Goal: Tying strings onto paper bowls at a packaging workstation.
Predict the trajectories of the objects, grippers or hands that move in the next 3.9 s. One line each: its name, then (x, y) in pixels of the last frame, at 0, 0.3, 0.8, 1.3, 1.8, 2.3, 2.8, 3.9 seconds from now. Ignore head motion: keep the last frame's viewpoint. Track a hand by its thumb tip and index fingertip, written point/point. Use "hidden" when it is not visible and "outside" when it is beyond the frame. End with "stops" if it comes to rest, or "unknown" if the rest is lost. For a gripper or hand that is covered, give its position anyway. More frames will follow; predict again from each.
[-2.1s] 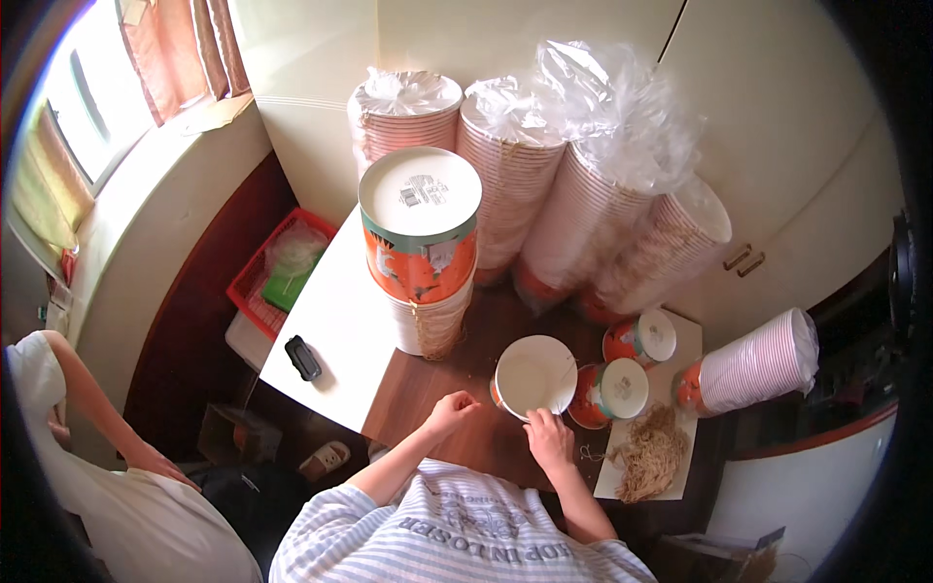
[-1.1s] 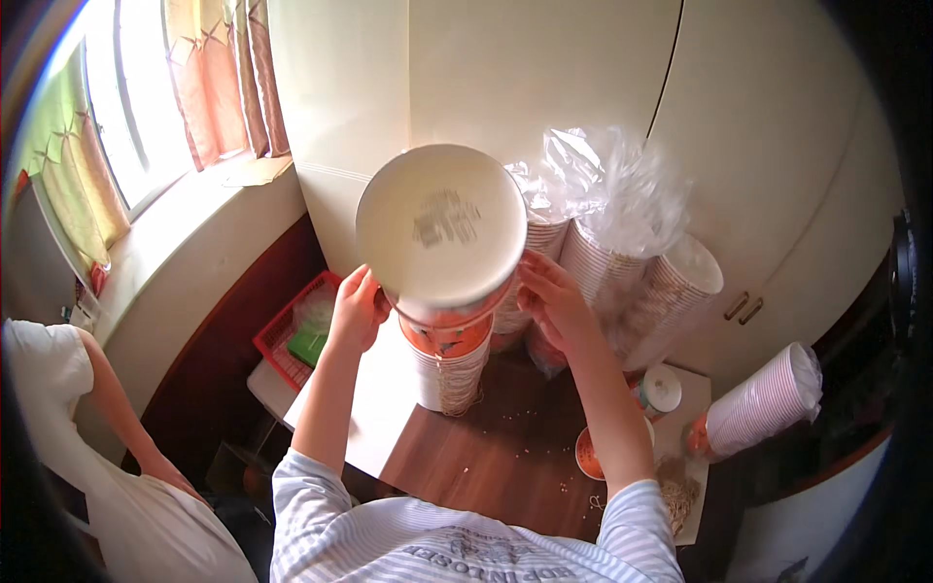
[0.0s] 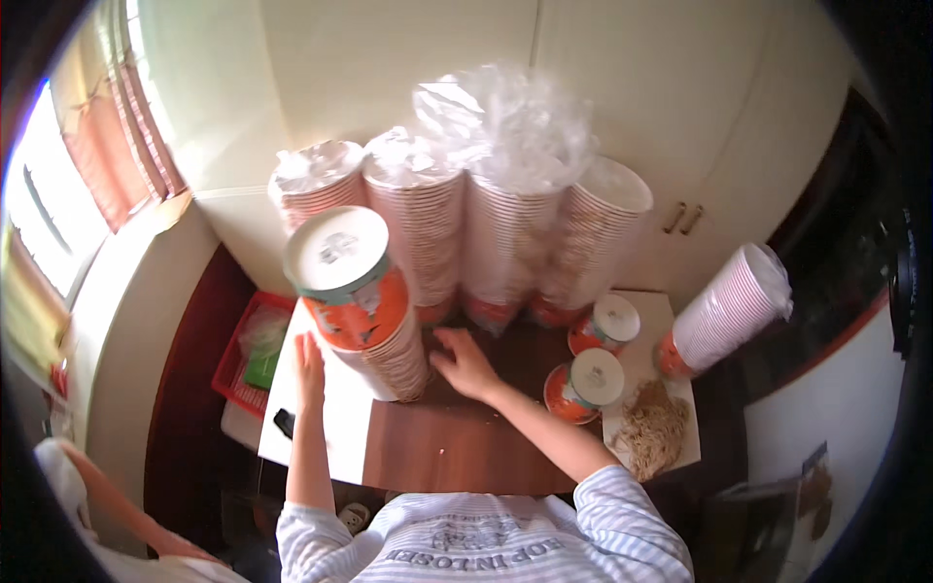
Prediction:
orange paper bowl with green band: (583, 386) (586, 379) (534, 399) (485, 421) (480, 433) stops
piece of twine: (586, 447) (586, 447) (586, 447) (586, 447) (590, 448) (589, 432) (515, 404) (462, 441)
left hand: (308, 338)/(314, 341) (384, 427)/(386, 438) (449, 427)/(441, 412) (441, 435)/(436, 422) (443, 458)/(430, 443) (435, 455)/(419, 436) (511, 432)/(513, 412) (442, 448)/(441, 444)
right hand: (436, 356)/(439, 333) (558, 413)/(567, 394) (580, 400)/(580, 401) (532, 428)/(527, 423) (605, 447)/(606, 444) (590, 431)/(592, 431) (529, 419)/(528, 416) (452, 449)/(450, 441)

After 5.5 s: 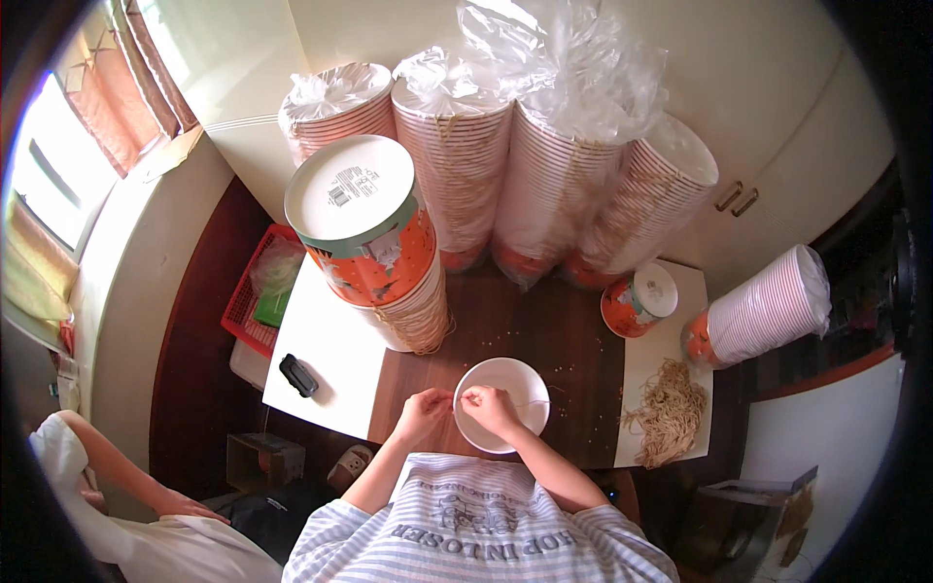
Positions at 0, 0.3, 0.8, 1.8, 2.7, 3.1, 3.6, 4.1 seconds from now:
piece of twine: (488, 404) (489, 403) (481, 402) (454, 403) (466, 397) (482, 399) (473, 400) (470, 400)
left hand: (447, 400)/(452, 397) (451, 402)/(452, 392) (451, 404)/(452, 394) (429, 406)/(434, 401) (454, 401)/(455, 401) (448, 395)/(448, 395) (450, 404)/(445, 399) (446, 406)/(444, 401)

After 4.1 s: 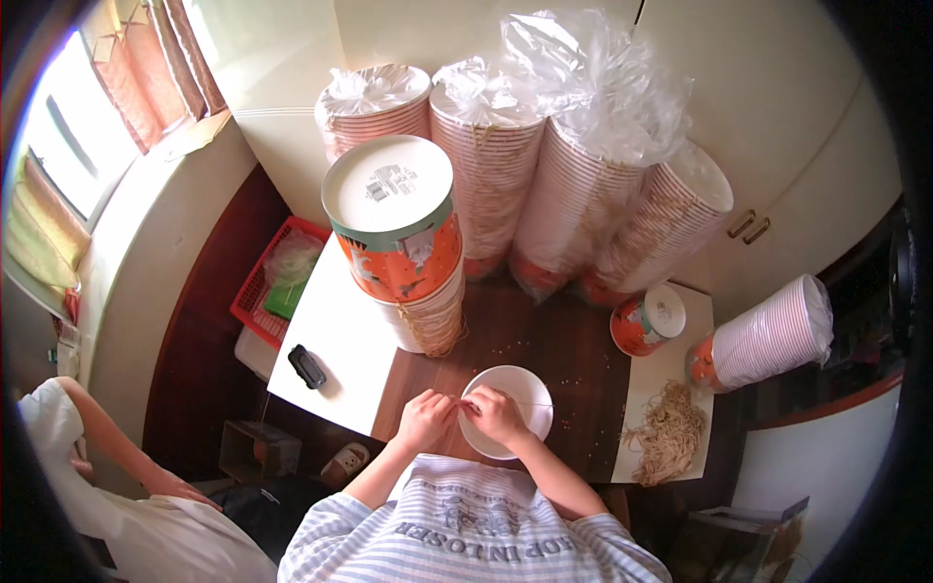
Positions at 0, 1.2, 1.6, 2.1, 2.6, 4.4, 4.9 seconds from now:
piece of twine: (478, 405) (468, 401) (467, 402) (465, 403) (480, 407) (459, 397) (454, 399)
right hand: (465, 406)/(467, 401) (466, 404)/(470, 401) (465, 403)/(467, 399) (463, 405)/(463, 400) (467, 411)/(467, 408) (452, 395)/(451, 390) (455, 403)/(455, 396)

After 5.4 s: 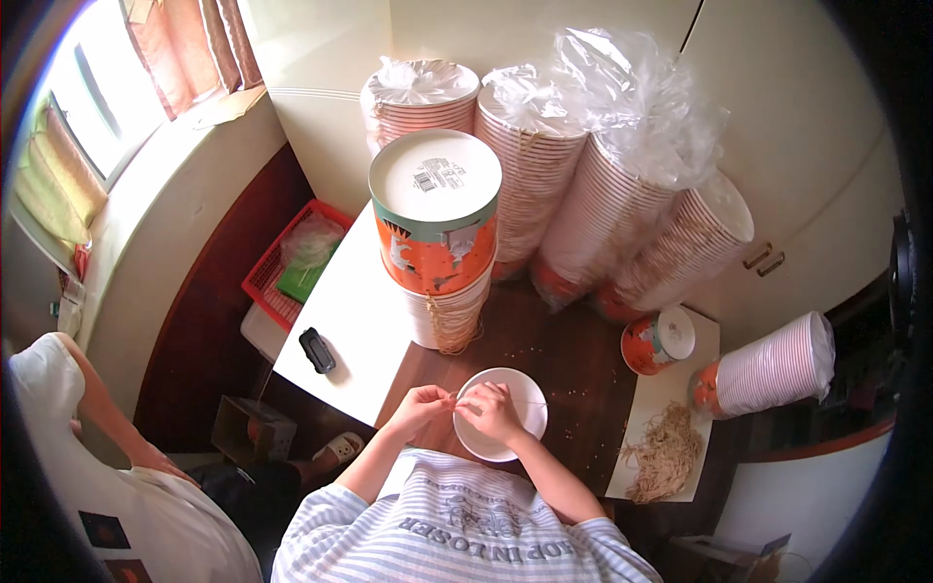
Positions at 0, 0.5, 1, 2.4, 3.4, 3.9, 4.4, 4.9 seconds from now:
orange paper bowl with green band: (500, 414) (500, 414) (500, 414) (500, 414) (500, 414) (500, 414) (502, 417) (521, 412)
orange paper bowl with green band: (659, 341) (659, 341) (659, 341) (659, 341) (659, 341) (659, 341) (660, 341) (474, 413)
piece of twine: (462, 401) (460, 394) (455, 401) (468, 386) (467, 388) (470, 380) (465, 379) hidden
right hand: (460, 409)/(463, 405) (457, 407)/(452, 385) (456, 404)/(457, 396) (478, 407)/(479, 393) (472, 387)/(466, 383) (479, 388)/(479, 382) (663, 358)/(668, 352) (516, 463)/(528, 444)

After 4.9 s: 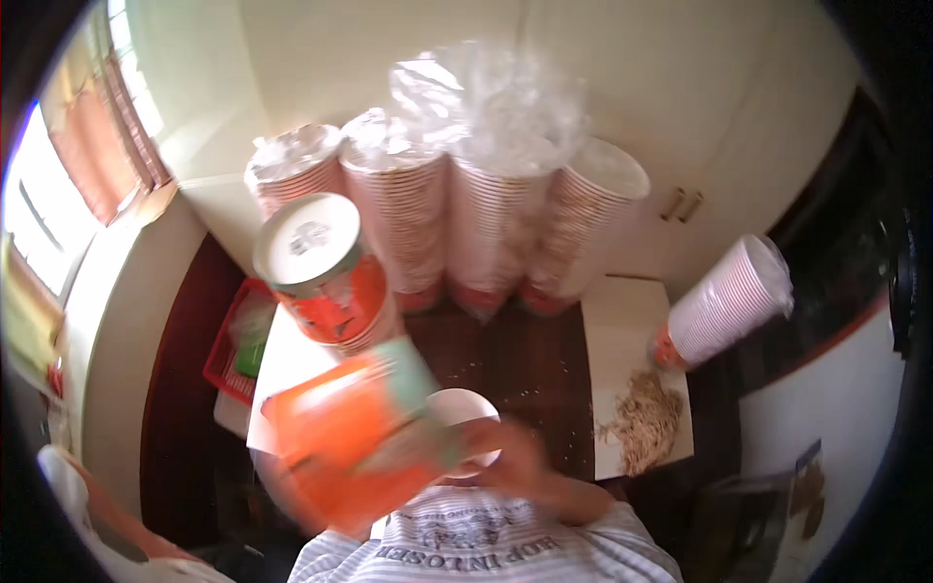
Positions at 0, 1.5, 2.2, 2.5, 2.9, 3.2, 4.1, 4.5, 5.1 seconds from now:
orange paper bowl with green band: (357, 434) (164, 575) stops
piece of twine: hidden (412, 433) (417, 439) (418, 410) (416, 414) (419, 409) (438, 409) (432, 413) (422, 415)
piece of twine: hidden (619, 399) (587, 336) (285, 459) (214, 565) outside (215, 562) stops
left hand: (403, 428)/(410, 426) (406, 431)/(410, 433) (410, 431)/(415, 433) (415, 430)/(421, 432) (418, 431)/(425, 432) (417, 426)/(423, 428) (413, 426)/(422, 429) (424, 421)/(433, 424) (420, 419)/(427, 419)
right hand: (456, 475)/(458, 455) (613, 386)/(619, 386) (596, 332)/(599, 331) (286, 522)/(274, 514) (257, 582)/(258, 579) outside/(255, 578) (463, 389)/(459, 386) (476, 403)/(467, 385) (425, 422)/(425, 411)

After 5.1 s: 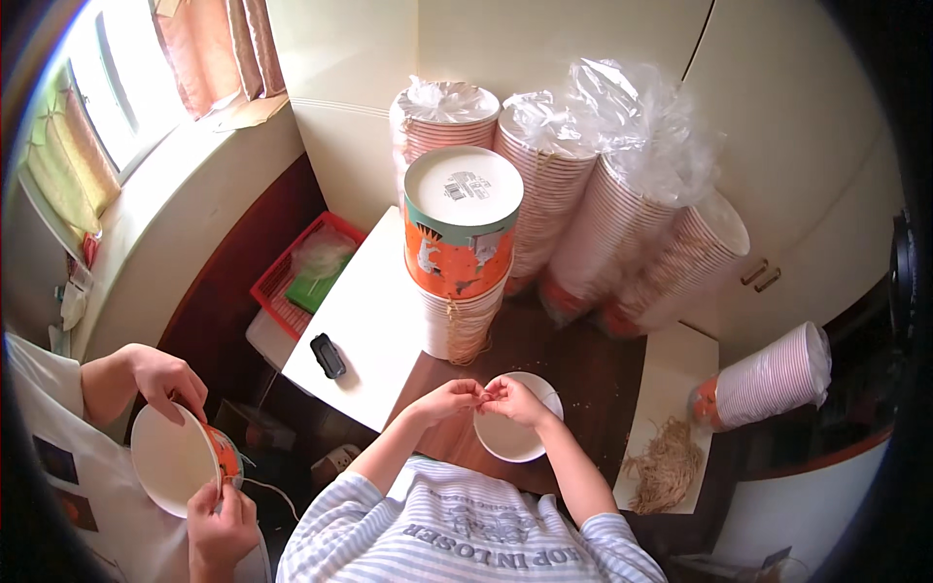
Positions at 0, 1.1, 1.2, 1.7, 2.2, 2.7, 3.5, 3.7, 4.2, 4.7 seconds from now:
left hand: (482, 398)/(488, 400) (471, 404)/(472, 395) (470, 404)/(471, 395) (475, 414)/(469, 408) (473, 416)/(470, 409) (472, 414)/(468, 410) (473, 404)/(474, 397) stops

